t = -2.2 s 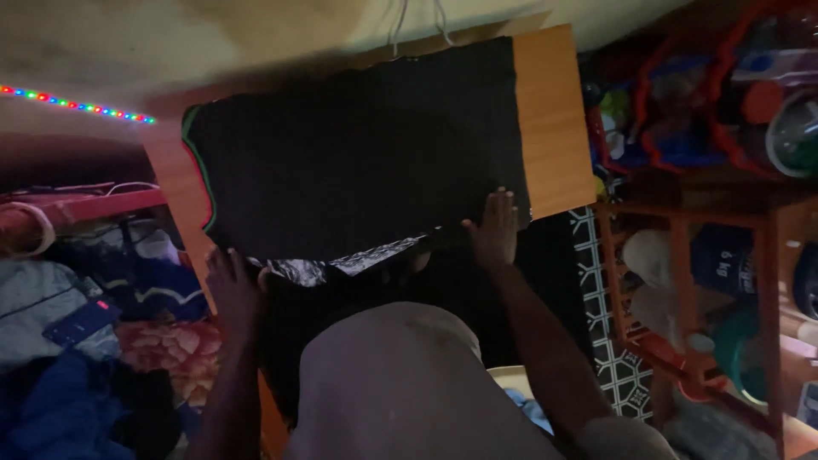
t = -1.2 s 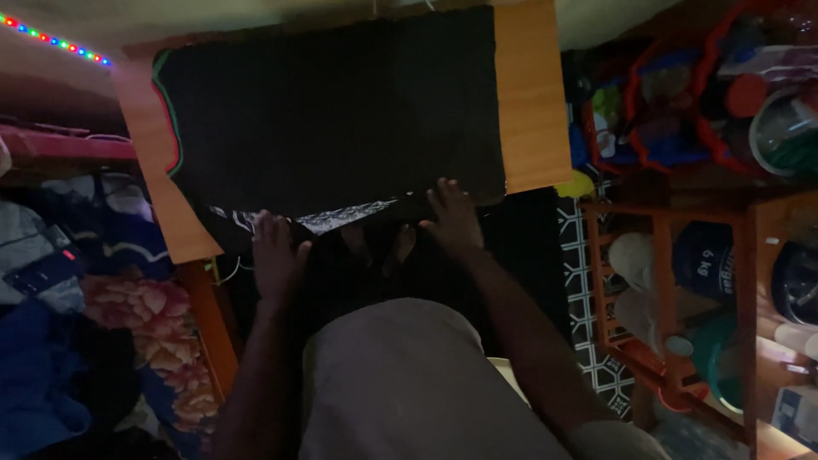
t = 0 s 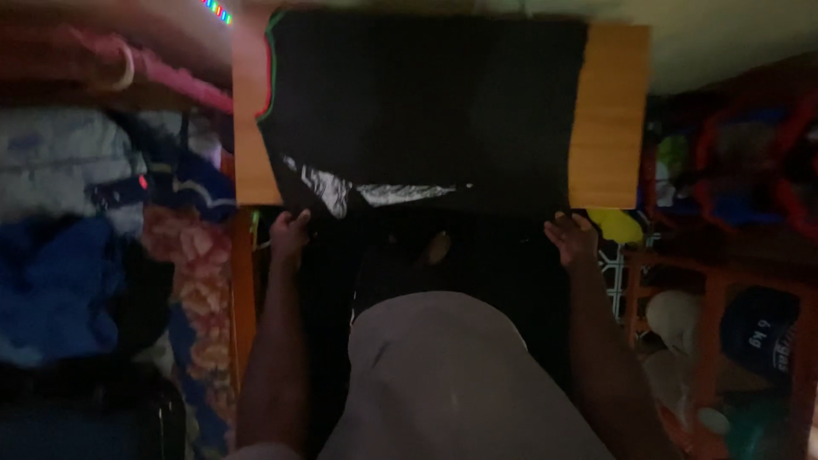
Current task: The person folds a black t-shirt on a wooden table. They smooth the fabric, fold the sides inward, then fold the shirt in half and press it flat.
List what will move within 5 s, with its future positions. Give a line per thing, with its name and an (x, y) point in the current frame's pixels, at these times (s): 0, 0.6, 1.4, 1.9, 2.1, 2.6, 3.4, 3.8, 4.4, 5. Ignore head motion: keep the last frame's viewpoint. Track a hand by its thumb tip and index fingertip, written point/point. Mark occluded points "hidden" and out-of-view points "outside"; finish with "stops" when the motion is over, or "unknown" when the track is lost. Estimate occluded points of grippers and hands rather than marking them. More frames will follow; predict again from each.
black t-shirt with red and green trim: (422, 115) (414, 129) (427, 102) (420, 88) (419, 85) (422, 104) (419, 95) (416, 106) (418, 98) (430, 82)
left hand: (307, 212)/(302, 218) (306, 239)/(298, 247) (307, 225)/(305, 228) (289, 147)/(287, 157) (285, 115)/(285, 123) (292, 113)/(286, 112) (315, 117)/(302, 115) (309, 103)/(298, 116) (289, 55)/(301, 57) (286, 132)/(272, 129)
right hand: (566, 214)/(571, 210) (578, 221)/(575, 217) (599, 206)/(595, 204) (584, 143)/(590, 133) (582, 115)/(581, 110) (583, 98)/(567, 100) (546, 140)/(566, 138) (543, 147)/(561, 140) (443, 113)/(450, 104) (356, 83)/(357, 67)

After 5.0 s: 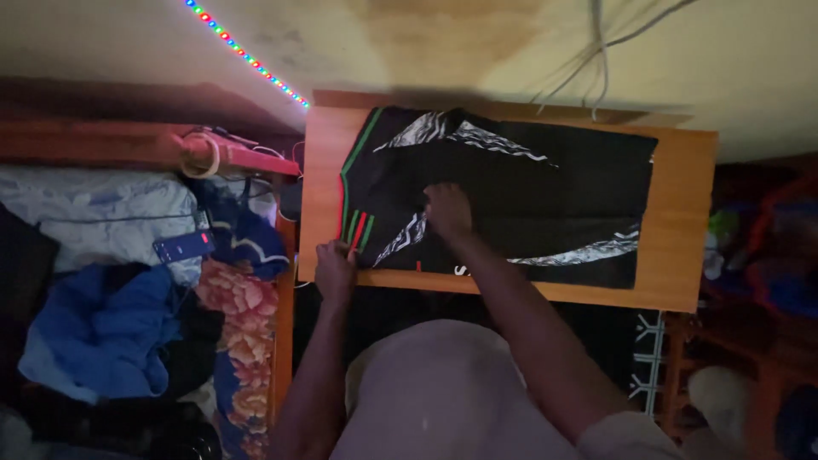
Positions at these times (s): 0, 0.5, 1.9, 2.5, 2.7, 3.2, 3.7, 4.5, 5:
black t-shirt with red and green trim: (492, 198) (500, 203) (479, 202) (480, 203) (469, 196) stops
left hand: (354, 251)/(342, 248) (364, 258)/(346, 257) (343, 248)/(340, 255) (341, 259)/(332, 261) (367, 257)/(353, 252) (421, 253)/(393, 223) (344, 250)/(321, 227) (406, 247)/(390, 215) (431, 247)/(413, 214)
right hand: (425, 208)/(428, 192) (443, 190)/(454, 186) (630, 276)/(627, 278) (621, 287)/(625, 287) (598, 278)/(608, 271) (482, 260)/(499, 227) (490, 252)/(514, 225) (477, 249)/(494, 216) (482, 252)/(501, 220)

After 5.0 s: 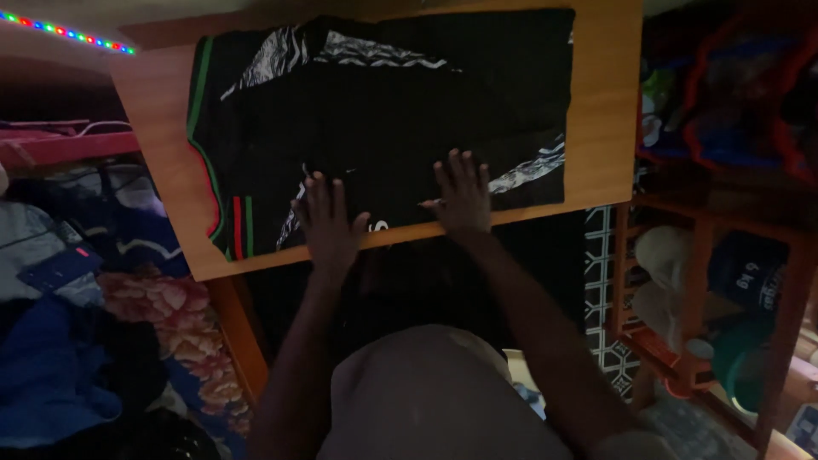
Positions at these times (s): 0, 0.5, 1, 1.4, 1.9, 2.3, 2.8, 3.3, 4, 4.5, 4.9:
left hand: (367, 214)/(333, 180) (387, 238)/(348, 211) (375, 266)/(342, 233) (324, 268)/(280, 241) (339, 269)/(292, 241) (306, 282)/(260, 259) (334, 281)/(292, 252) (368, 291)/(347, 252) (324, 275)/(280, 246) (348, 274)/(302, 240) (349, 275)/(302, 244)
right hand: (427, 202)/(440, 160) (408, 235)/(422, 194) (420, 248)/(433, 208) (448, 245)/(460, 205) (412, 256)/(424, 212) (428, 252)/(448, 208) (451, 251)/(470, 211) (470, 254)/(499, 218) (500, 196)/(529, 157) (505, 195)/(533, 158) (488, 209)/(514, 172)

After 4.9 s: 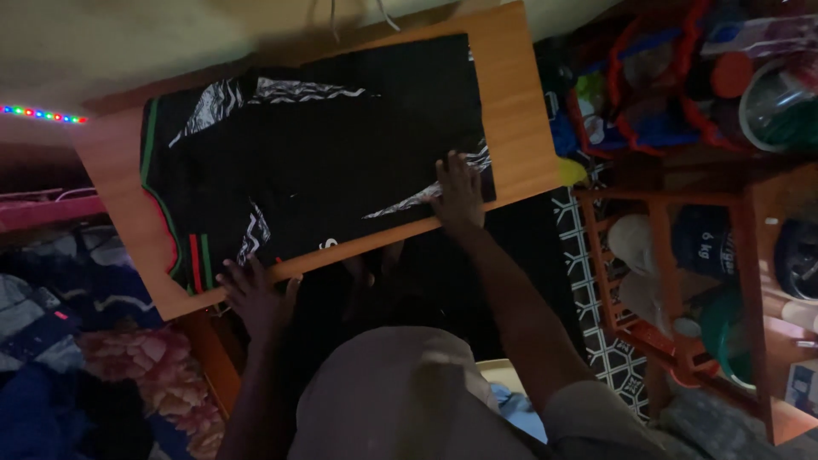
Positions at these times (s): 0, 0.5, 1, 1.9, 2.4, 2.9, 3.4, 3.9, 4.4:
left hand: (299, 278)/(249, 254) (331, 276)/(291, 247) (318, 286)/(275, 252) (334, 279)/(291, 242) (312, 285)/(265, 253) (288, 287)/(242, 254) (302, 283)/(260, 252) (297, 301)/(258, 269) (322, 305)/(293, 262)
right hand: (424, 196)/(441, 158) (397, 237)/(406, 196) (411, 238)/(427, 196) (346, 278)/(336, 233) (342, 270)/(329, 227) (355, 243)/(353, 197) (365, 236)/(371, 192) (416, 221)/(437, 178) (426, 209)/(445, 170)

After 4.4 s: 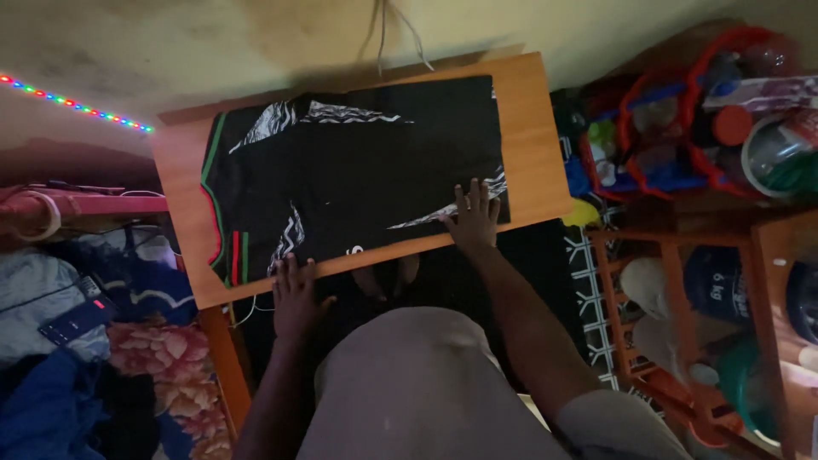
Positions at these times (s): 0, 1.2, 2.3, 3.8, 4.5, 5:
left hand: (334, 300)/(311, 258) (385, 289)/(361, 245) (355, 288)/(325, 249) (394, 286)/(363, 246) (374, 288)/(343, 253) (348, 304)/(318, 269)
right hand: (434, 218)/(453, 184) (462, 225)/(477, 189) (472, 229)/(485, 193) (410, 241)/(409, 203) (430, 222)/(442, 184) (431, 236)/(442, 201)

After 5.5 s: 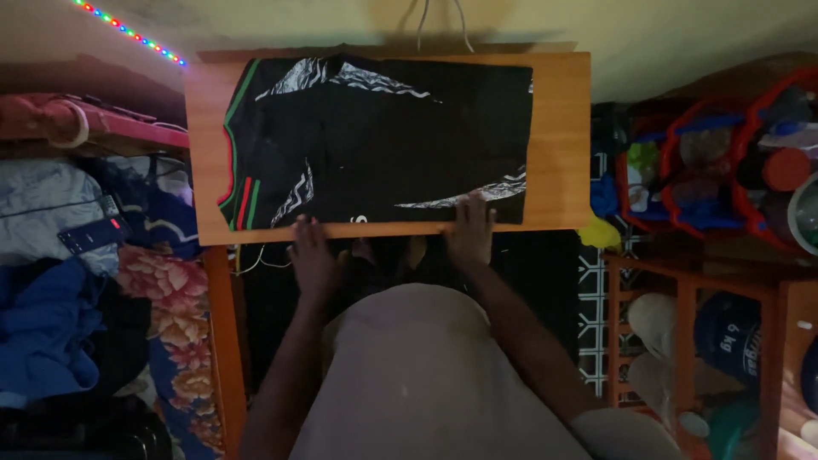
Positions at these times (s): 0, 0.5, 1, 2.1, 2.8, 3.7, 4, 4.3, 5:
black t-shirt with red and green trim: (378, 143) (378, 143) (378, 143) (376, 117) (367, 109) (350, 108) (358, 108) (364, 118) (367, 113)
left hand: (344, 256)/(313, 220) (341, 248)/(304, 216) (317, 243)/(287, 216) (235, 204)/(232, 202) (226, 195)/(222, 194) (232, 195)/(223, 192) (233, 202)/(224, 197) (234, 204)/(227, 198) (237, 190)/(229, 179)
right hand: (445, 226)/(468, 196) (437, 219)/(457, 188) (429, 216)/(442, 181) (359, 217)/(378, 186) (338, 192)/(346, 159) (259, 138)/(278, 142) (329, 182)/(347, 179) (347, 186)/(363, 181) (341, 145)/(355, 148)

